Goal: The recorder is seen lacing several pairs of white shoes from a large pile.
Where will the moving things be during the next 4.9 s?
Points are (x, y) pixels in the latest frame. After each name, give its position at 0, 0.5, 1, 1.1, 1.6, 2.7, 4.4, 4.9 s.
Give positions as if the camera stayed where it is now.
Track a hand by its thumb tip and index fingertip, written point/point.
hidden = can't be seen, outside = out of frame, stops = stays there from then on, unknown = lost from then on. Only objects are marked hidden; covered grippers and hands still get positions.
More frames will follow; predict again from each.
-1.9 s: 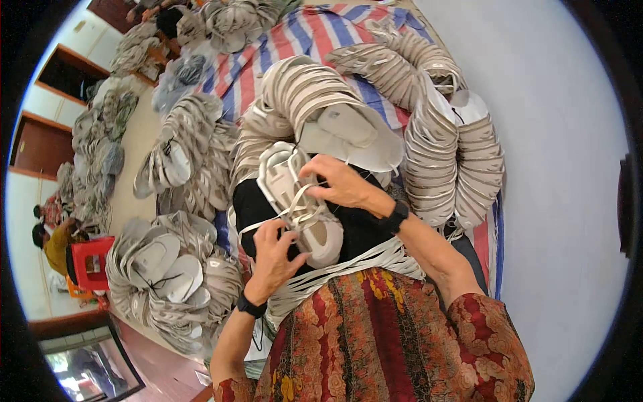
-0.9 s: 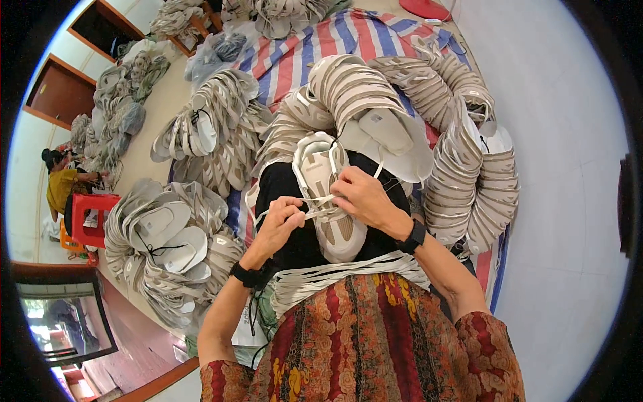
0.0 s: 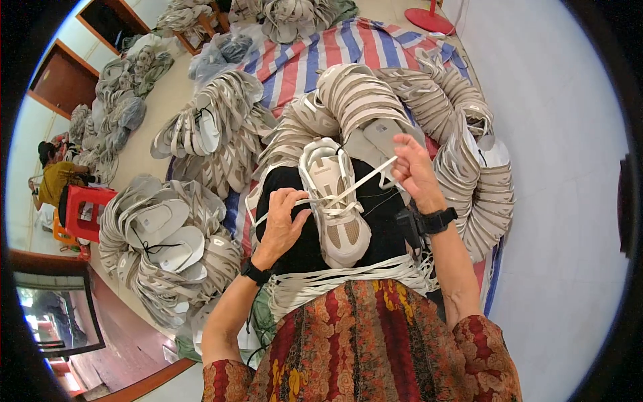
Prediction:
white flat shoelace: (336, 202) (329, 203) (334, 203) (334, 202) (336, 204) (338, 210) (348, 210) (325, 219)
left hand: (307, 213)/(304, 195) (311, 207)/(305, 195) (313, 204)/(308, 203) (314, 204)/(308, 204) (304, 205)/(296, 208) (328, 200)/(316, 207) (163, 343)/(164, 343) (147, 359)/(144, 355)
right hand: (390, 150)/(386, 144) (346, 215)/(349, 208) (357, 201)/(359, 199) (352, 200)/(355, 197) (357, 197)/(356, 188) (347, 203)/(355, 196) unknown

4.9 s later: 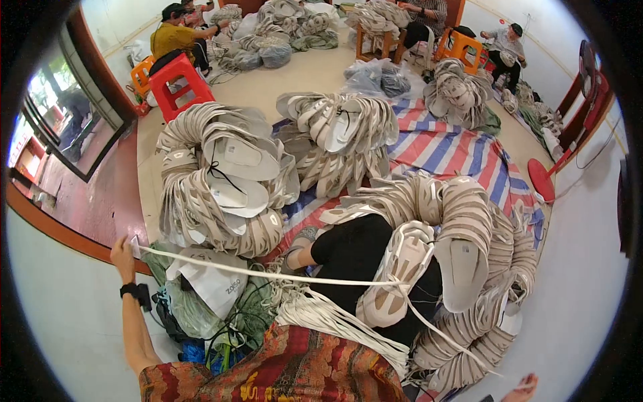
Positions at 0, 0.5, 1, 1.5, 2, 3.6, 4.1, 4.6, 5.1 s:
left hand: (125, 240)/(126, 235) (354, 244)/(358, 233) (407, 264)/(409, 268) (412, 270)/(409, 276) (415, 272)/(413, 277) (391, 267)/(388, 269) (385, 271)/(389, 265) (375, 266)/(377, 269) (361, 286)/(359, 281)
right hand: (539, 380)/(540, 376) (429, 281)/(429, 277) (412, 289)/(410, 289) (414, 284)/(412, 285) (416, 281)/(415, 285) (404, 278)/(399, 268) (397, 270)/(394, 264) (460, 268)/(464, 253) (423, 280)/(431, 266)

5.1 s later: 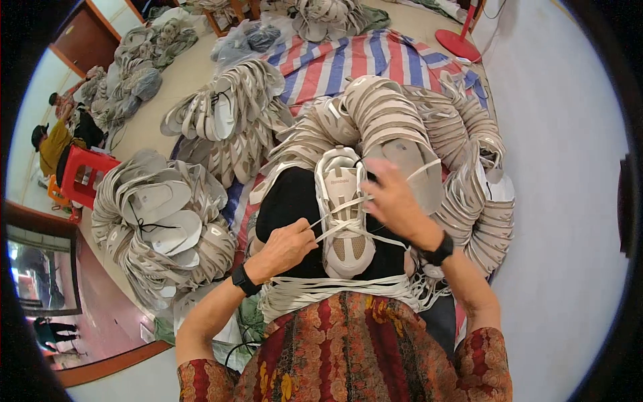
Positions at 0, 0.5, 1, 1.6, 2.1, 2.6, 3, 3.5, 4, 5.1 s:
white flat shoelace: (344, 223) (346, 223) (345, 219) (360, 229) (343, 211) stops
left hand: (315, 247)/(309, 243) (323, 231)/(322, 225) (322, 205)/(329, 192) (364, 211)/(359, 208) (207, 182)/(211, 179) (290, 202)/(292, 184) (321, 207)/(317, 201) (317, 203)/(310, 208) (198, 195)/(195, 206) (213, 235)/(210, 240)
right hand: (371, 205)/(369, 187) (433, 156)/(433, 140) (384, 184)/(382, 175) (374, 213)/(375, 198) (362, 209)/(362, 197) (375, 243)/(370, 211) (390, 229)/(387, 206) (385, 232)/(385, 224) (362, 219)/(357, 206) (466, 204)/(470, 209)

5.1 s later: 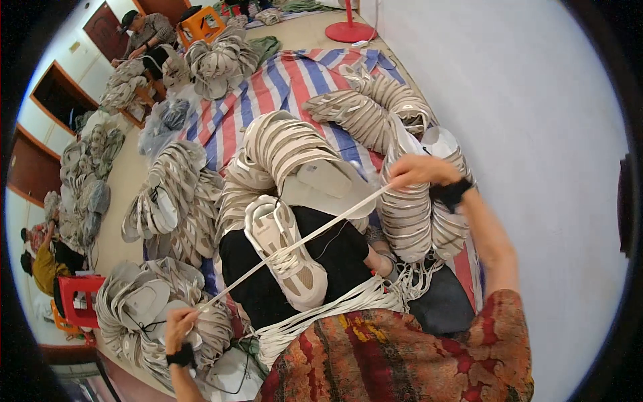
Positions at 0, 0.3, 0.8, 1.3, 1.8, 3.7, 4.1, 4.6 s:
beige and white sneaker upper: (285, 253) (285, 253) (285, 253) (285, 253) (287, 253) (260, 260) (264, 265) (265, 263)
phone in reddish-brown case: hidden hidden hidden hidden hidden (458, 205) (457, 205) (462, 231)
left hand: (196, 314)/(197, 320) (157, 365)/(160, 366) (154, 364)/(151, 366) (211, 255)/(205, 243) (273, 233)/(279, 231) (247, 246)/(250, 246) (254, 241)/(252, 240) (246, 235)/(249, 242)
right hand: (393, 188)/(402, 189) (481, 142)/(484, 146) (537, 178)/(536, 170) (316, 232)/(312, 230) (298, 239)/(300, 240) (459, 213)/(459, 216) (454, 218)/(462, 214) (462, 246)/(465, 244)

